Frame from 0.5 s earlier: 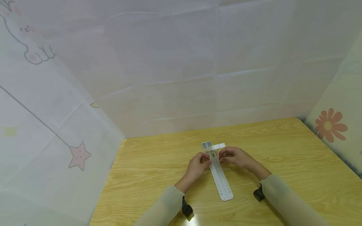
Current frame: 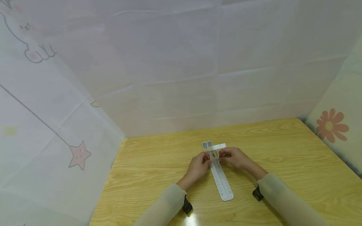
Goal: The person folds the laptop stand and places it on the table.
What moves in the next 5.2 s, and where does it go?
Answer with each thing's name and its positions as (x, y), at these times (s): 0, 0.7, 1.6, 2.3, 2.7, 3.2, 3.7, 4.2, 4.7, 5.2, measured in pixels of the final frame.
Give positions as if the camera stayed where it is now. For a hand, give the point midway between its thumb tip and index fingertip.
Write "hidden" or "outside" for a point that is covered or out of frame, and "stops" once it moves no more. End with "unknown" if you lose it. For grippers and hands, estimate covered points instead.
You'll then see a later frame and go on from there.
left hand: (206, 160) (202, 160) (202, 158) (202, 156) (202, 155) (201, 149) (201, 148) (202, 150) (203, 153) (202, 157)
right hand: (215, 159) (210, 160) (210, 159) (210, 156) (210, 154) (211, 151) (209, 149) (209, 151) (209, 155) (210, 159)

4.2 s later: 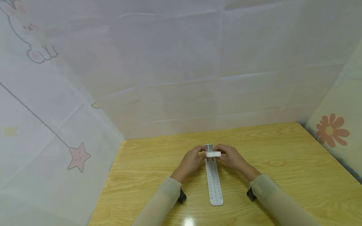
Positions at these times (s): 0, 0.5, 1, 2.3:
left hand: (202, 153) (203, 156) (202, 160) (202, 166)
right hand: (209, 154) (209, 158) (210, 162) (211, 165)

